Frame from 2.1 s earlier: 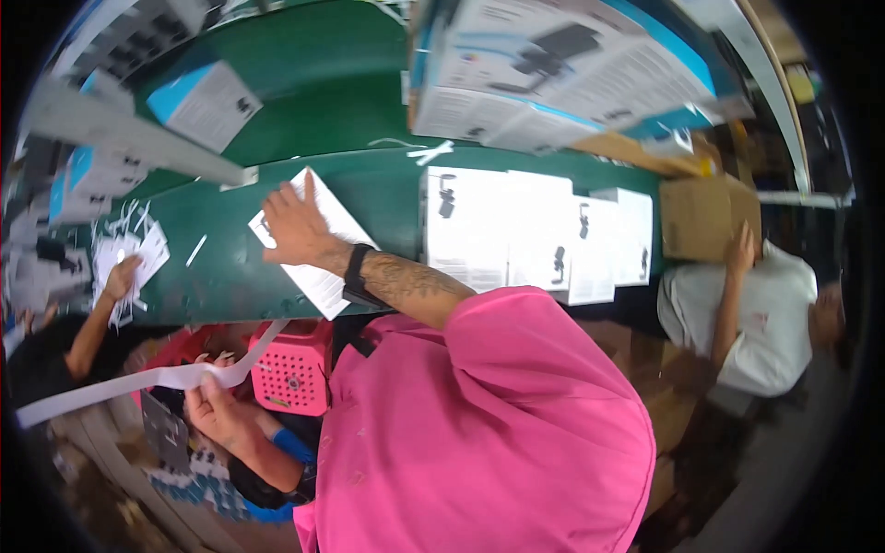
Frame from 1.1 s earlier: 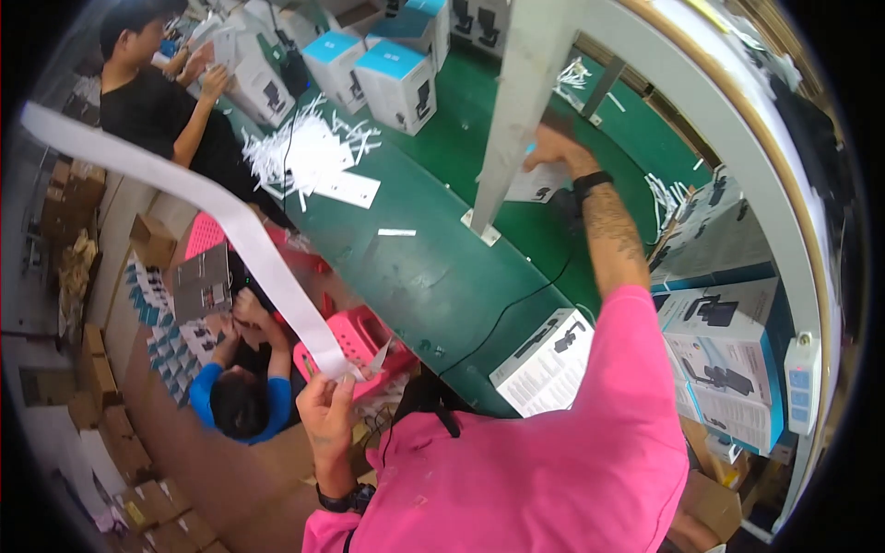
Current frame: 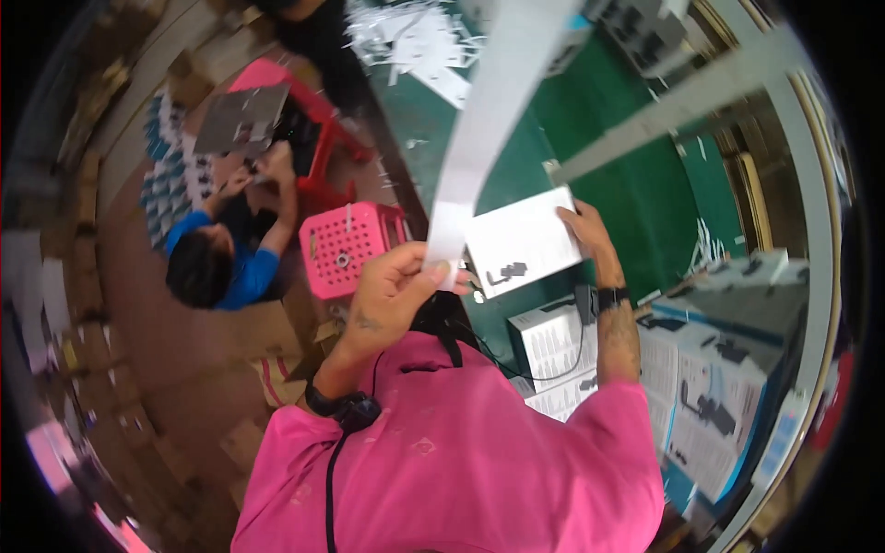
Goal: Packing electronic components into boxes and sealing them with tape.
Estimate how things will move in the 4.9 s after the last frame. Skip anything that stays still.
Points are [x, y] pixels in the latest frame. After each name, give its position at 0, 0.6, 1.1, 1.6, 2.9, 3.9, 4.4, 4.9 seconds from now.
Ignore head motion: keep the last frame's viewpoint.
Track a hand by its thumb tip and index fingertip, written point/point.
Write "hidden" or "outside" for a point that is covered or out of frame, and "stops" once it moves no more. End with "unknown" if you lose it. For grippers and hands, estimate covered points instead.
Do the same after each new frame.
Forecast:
long white sticker backing strip: [487, 118] [539, 119] [560, 120] [559, 143] [628, 146] [510, 103] [384, 55] [417, 65]
left hand: [439, 268]/[455, 255] [457, 253]/[476, 227] [469, 237]/[507, 232] [441, 276]/[484, 295] [468, 269]/[485, 263] [440, 205]/[467, 198] [426, 208]/[445, 197] [433, 205]/[453, 195]
right hand: [554, 208]/[557, 204] [467, 255]/[497, 223] [546, 282]/[563, 252] [499, 255]/[577, 160] [517, 272]/[523, 240] [612, 233]/[617, 224] [580, 230]/[580, 237] [576, 234]/[575, 240]

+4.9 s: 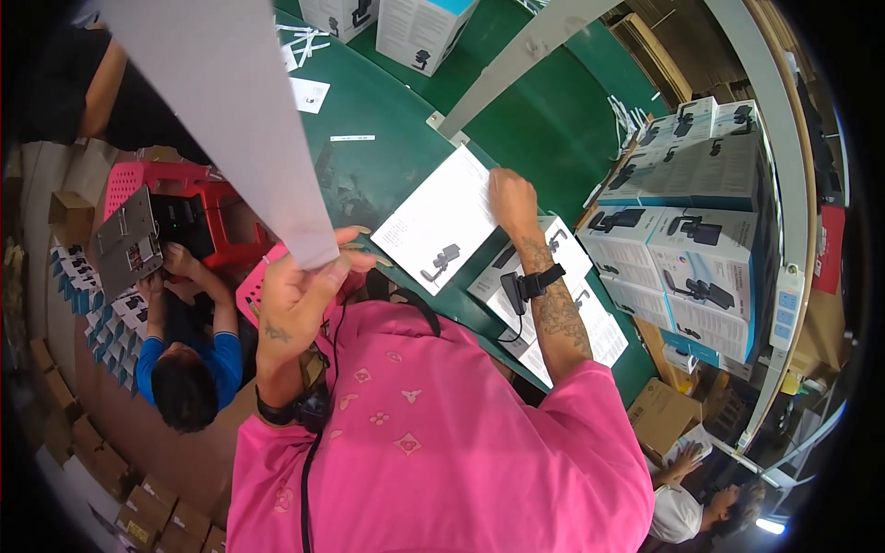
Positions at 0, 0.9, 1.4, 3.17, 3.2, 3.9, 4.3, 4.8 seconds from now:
long white sticker backing strip: [242, 118] [285, 107] [413, 72] [507, 123] [494, 131] [419, 79] [331, 118] [325, 111]
white and blue product box: [437, 220] [440, 221] [419, 181] [389, 252] stops
left hand: [338, 262]/[353, 234] [342, 265]/[354, 232] [312, 296]/[331, 271] [386, 359]/[396, 350] [381, 360]/[396, 351] [314, 289]/[342, 267] [294, 279]/[321, 263] [290, 277]/[313, 254]
right hand: [496, 178]/[497, 184] [430, 251]/[453, 177] [420, 227]/[419, 142] [447, 348]/[421, 344] [450, 353]/[422, 349] [474, 145]/[471, 135] [448, 156]/[449, 153] [448, 169]/[450, 166]

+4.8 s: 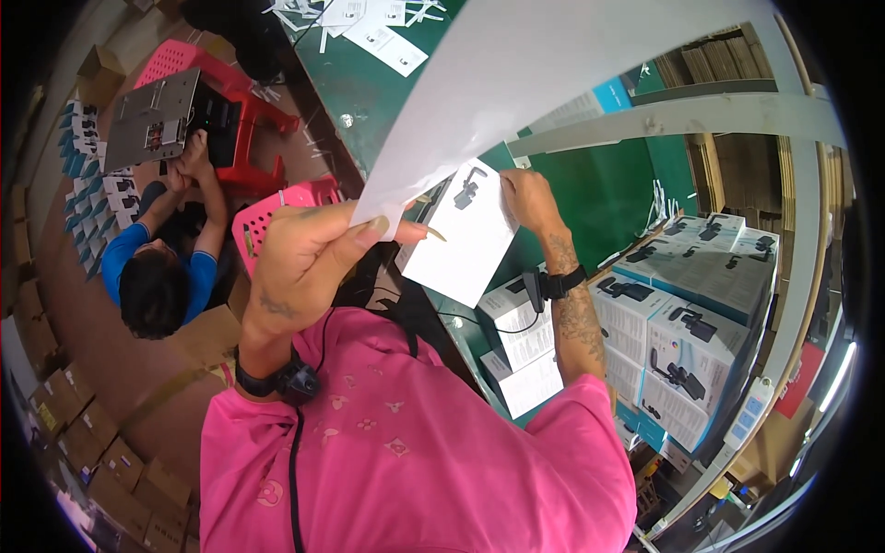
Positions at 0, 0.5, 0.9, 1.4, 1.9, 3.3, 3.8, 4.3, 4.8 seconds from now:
long white sticker backing strip: [498, 83] [440, 84] [241, 76] [274, 45] outside outside outside [385, 62] [609, 143]
white and blue product box: [519, 318] [519, 318] [519, 318] [519, 318] [578, 426] hidden hidden hidden hidden
white and blue product box: [460, 232] [468, 241] [501, 264] [563, 315] [555, 384] [567, 407] stops
white and blue product box: [588, 105] [588, 105] [588, 105] [588, 105] [588, 105] [588, 148] [618, 238] [494, 291] [505, 289]
left hand: [378, 222]/[405, 209] [360, 228]/[389, 214] [333, 221]/[355, 184] [374, 229]/[388, 199] [383, 225]/[401, 216] [379, 277]/[390, 265] [404, 279]/[414, 268] [419, 301]/[437, 288] [451, 303]/[475, 277]
right hand: [505, 184]/[506, 181] [439, 220]/[499, 176] [427, 188]/[488, 170] [496, 242]/[550, 233] [547, 355]/[582, 358] [585, 178]/[634, 143] [606, 285]/[669, 241] [510, 270]/[557, 243] [459, 288]/[519, 270]

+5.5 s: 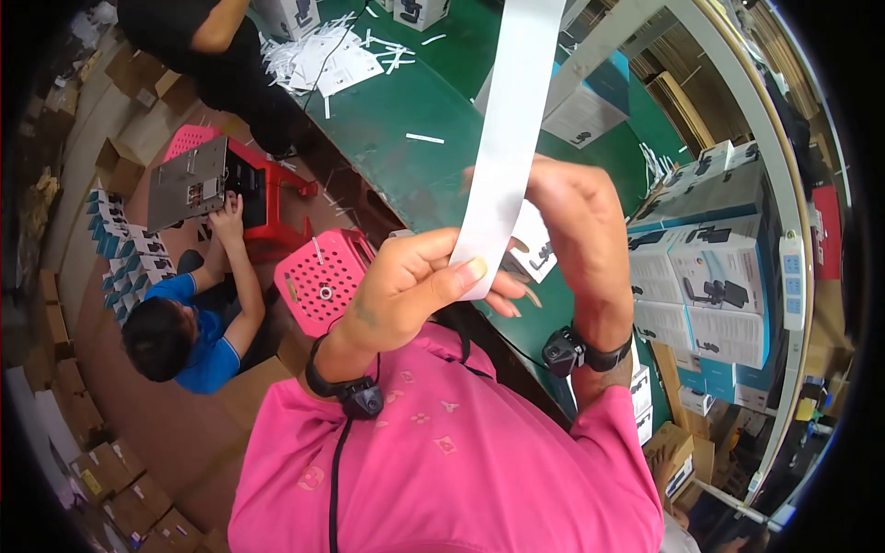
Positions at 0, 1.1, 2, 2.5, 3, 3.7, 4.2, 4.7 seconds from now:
long white sticker backing strip: [512, 131] [544, 81] [439, 54] [353, 94] [360, 95] [501, 52] [527, 68] [578, 113]
left hand: [476, 262]/[506, 242] [501, 226]/[518, 215] [459, 162]/[473, 143] [452, 153]/[462, 152] [456, 150]/[466, 145] [472, 161]/[491, 159] [497, 190]/[526, 189] [501, 251]/[543, 258]
right hand: [543, 172]/[494, 172] [539, 216]/[551, 171] [635, 184]/[637, 171] [578, 199]/[576, 195] [561, 210]/[569, 200] [547, 243]/[576, 254] [575, 243]/[576, 229] [580, 152]/[618, 63]

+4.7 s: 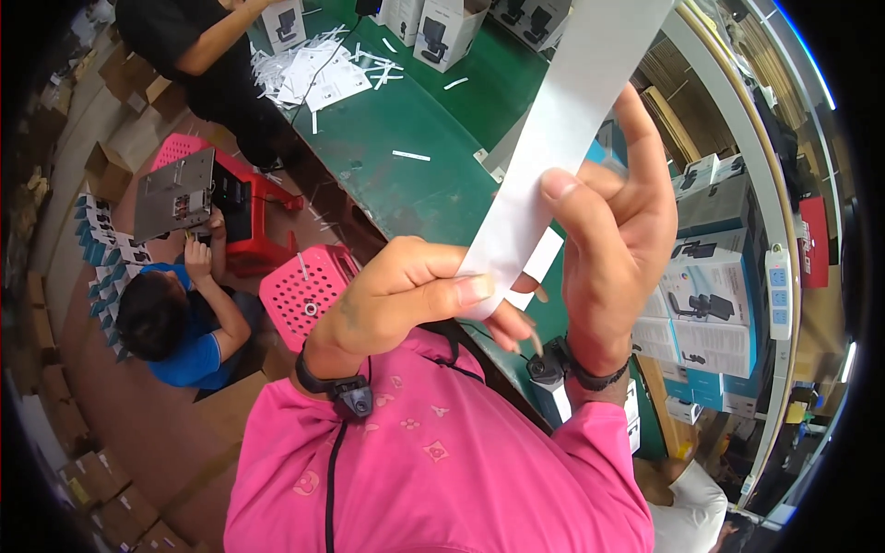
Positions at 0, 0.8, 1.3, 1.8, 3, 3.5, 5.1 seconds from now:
long white sticker backing strip: [560, 138] [583, 75] [471, 86] [333, 127] [315, 103] [326, 87] [371, 89]
white and blue product box: [532, 270] [532, 270] [532, 270] [532, 270] [516, 244] [506, 259] [559, 336]
white and blue product box: [555, 129] [555, 129] [555, 129] [555, 129] [555, 129] [555, 129] [602, 201]
left hand: [482, 279]/[525, 283] [470, 273]/[509, 254] [441, 210]/[467, 166] [419, 217]/[432, 204] [424, 216]/[436, 206] [411, 212]/[426, 202] [396, 158]/[407, 156]
right hand: [562, 180]/[602, 85] [561, 242]/[550, 218] [688, 190]/[697, 168] [545, 228]/[545, 222] [517, 243]/[533, 228] [503, 237]/[535, 228] [549, 195]/[588, 158]

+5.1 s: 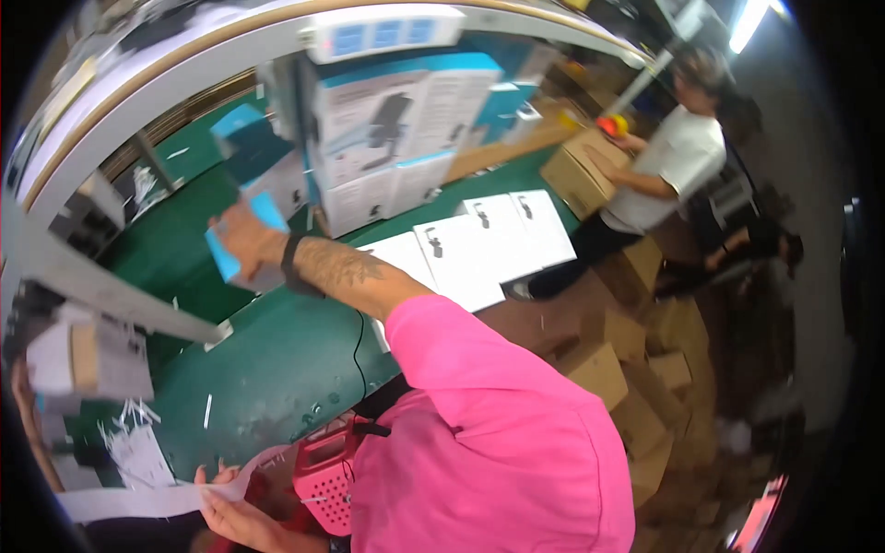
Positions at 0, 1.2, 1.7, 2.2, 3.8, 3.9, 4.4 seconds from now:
long white sticker backing strip: [159, 500] [168, 476] [162, 478] [131, 508] [134, 520] [134, 521] [169, 552]
white and blue product box: [252, 242] [300, 361] [285, 387] stops
left hand: [205, 490]/[203, 467] [241, 513]/[218, 482] [237, 528]/[221, 485] [217, 549]/[195, 510] [229, 541]/[224, 538] [231, 541]/[227, 538] [245, 506]/[222, 484]
right hand: [250, 278]/[218, 224] [322, 406]/[287, 355] [242, 423]/[198, 383] [178, 526]/[81, 453] [200, 514]/[170, 539] [194, 509]/[166, 534] [262, 285]/[260, 278]

